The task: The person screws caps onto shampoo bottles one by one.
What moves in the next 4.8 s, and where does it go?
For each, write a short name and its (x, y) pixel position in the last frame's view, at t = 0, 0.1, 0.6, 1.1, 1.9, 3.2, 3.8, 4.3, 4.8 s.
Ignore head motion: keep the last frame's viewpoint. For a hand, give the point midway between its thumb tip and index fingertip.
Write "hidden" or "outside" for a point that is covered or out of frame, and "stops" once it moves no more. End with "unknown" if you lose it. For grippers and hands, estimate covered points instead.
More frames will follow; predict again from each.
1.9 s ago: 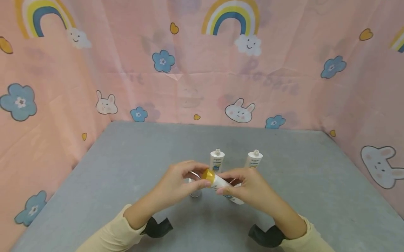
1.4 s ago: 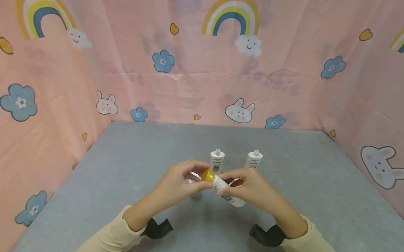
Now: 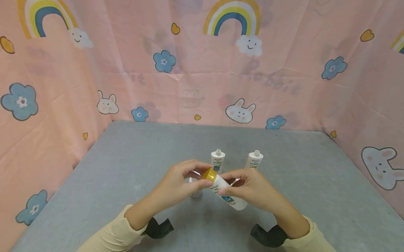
white shampoo bottle: (227, 193) (227, 193) (228, 194) (227, 193) (227, 192) (226, 192) (225, 194) (224, 198) (222, 186)
yellow bottle cap: (210, 176) (210, 176) (211, 175) (210, 175) (211, 175) (211, 173) (210, 173) (211, 177) (209, 166)
left hand: (219, 176) (219, 176) (218, 175) (218, 175) (218, 175) (219, 173) (218, 172) (218, 175) (215, 164)
right hand: (221, 186) (221, 186) (222, 186) (221, 185) (222, 185) (223, 183) (222, 184) (222, 187) (220, 177)

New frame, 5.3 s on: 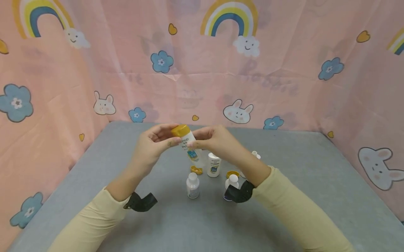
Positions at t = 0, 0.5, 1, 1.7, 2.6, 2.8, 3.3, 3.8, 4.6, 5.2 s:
white shampoo bottle: (192, 149) (172, 144) (170, 154) (172, 161) (171, 157) stops
yellow bottle cap: (181, 131) (166, 129) (168, 141) (170, 147) stops
white shampoo bottle: (214, 165) (214, 165) (214, 165) (214, 165) (214, 165) (214, 165) (214, 165) (218, 164) (222, 156) (228, 166)
yellow bottle cap: (196, 170) (196, 170) (196, 170) (196, 170) (196, 170) (196, 170) (196, 170) (197, 169) (198, 155) (201, 157)
left hand: (187, 133) (172, 129) (174, 141) (176, 147) (199, 156) (203, 159) (207, 162) (205, 167) (207, 155) (208, 157)
right hand: (192, 142) (175, 138) (176, 149) (179, 153) (218, 139) (223, 146) (222, 156) (220, 161) (224, 153) (226, 158)

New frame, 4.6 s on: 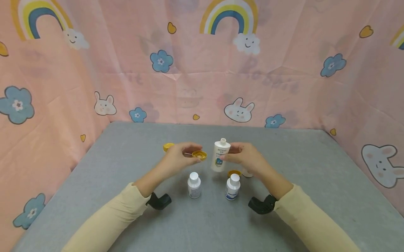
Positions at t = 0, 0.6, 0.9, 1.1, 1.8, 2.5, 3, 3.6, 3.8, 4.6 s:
white shampoo bottle: (220, 156) (223, 164) (222, 172) (223, 180) (223, 188) (221, 192) stops
yellow bottle cap: (199, 155) (201, 157) (199, 158) (199, 160) (201, 166) (206, 173) (207, 175) stops
left hand: (208, 154) (209, 157) (208, 158) (206, 159) (209, 165) (212, 172) (214, 174) (214, 166) (214, 170) (216, 173)
right hand: (225, 152) (227, 157) (226, 164) (224, 171) (221, 180) (219, 185) stops

